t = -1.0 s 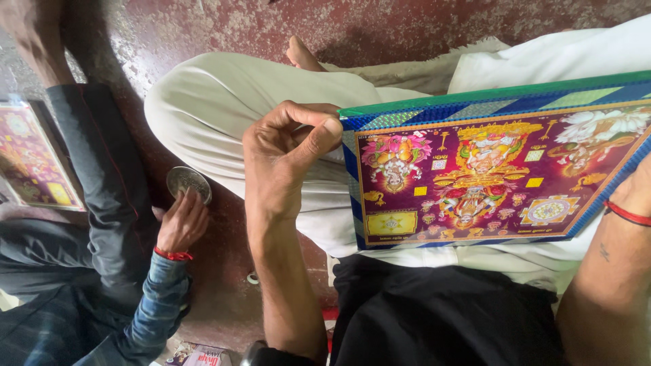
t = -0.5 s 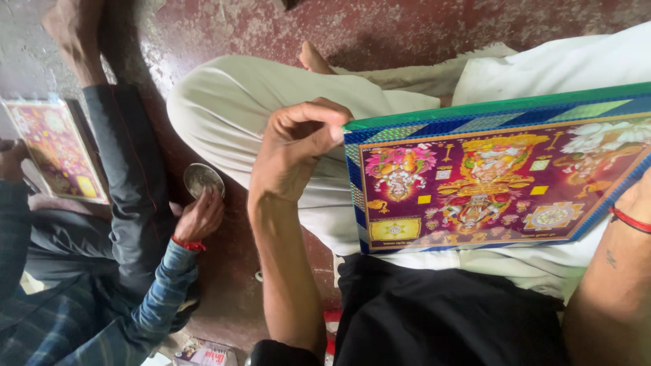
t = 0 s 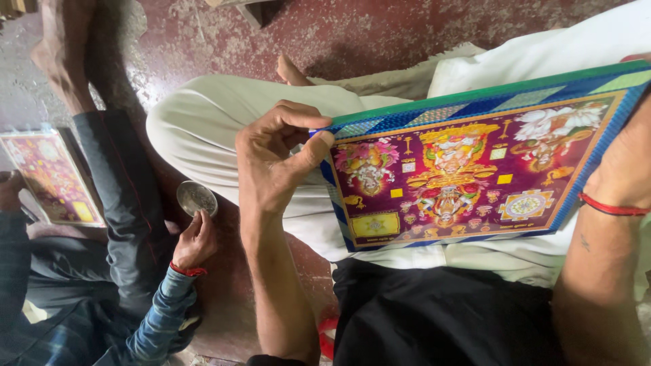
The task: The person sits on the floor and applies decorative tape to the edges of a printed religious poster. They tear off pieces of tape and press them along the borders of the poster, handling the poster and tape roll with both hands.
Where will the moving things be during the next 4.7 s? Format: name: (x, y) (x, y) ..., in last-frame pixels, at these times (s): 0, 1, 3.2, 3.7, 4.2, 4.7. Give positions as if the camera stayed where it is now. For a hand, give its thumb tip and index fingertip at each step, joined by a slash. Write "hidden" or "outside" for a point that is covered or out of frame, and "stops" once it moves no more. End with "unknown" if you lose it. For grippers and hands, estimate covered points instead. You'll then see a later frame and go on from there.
framed religious poster: (473, 171) (444, 169) (493, 176) (495, 178) (499, 177) (473, 174)
blue and silver decorative tape strip: hidden (624, 80) (632, 20) (627, 21) (624, 24) (608, 2)
left hand: (329, 136)/(323, 123) (542, 99)/(500, 100) (595, 43)/(605, 27) (585, 48)/(598, 34) (591, 46)/(607, 29) (587, 25)/(580, 8)
right hand: (622, 66)/(617, 62) (640, 65)/(646, 68) outside (575, 80)/(599, 65) (580, 76)/(611, 63) (581, 91)/(585, 86)

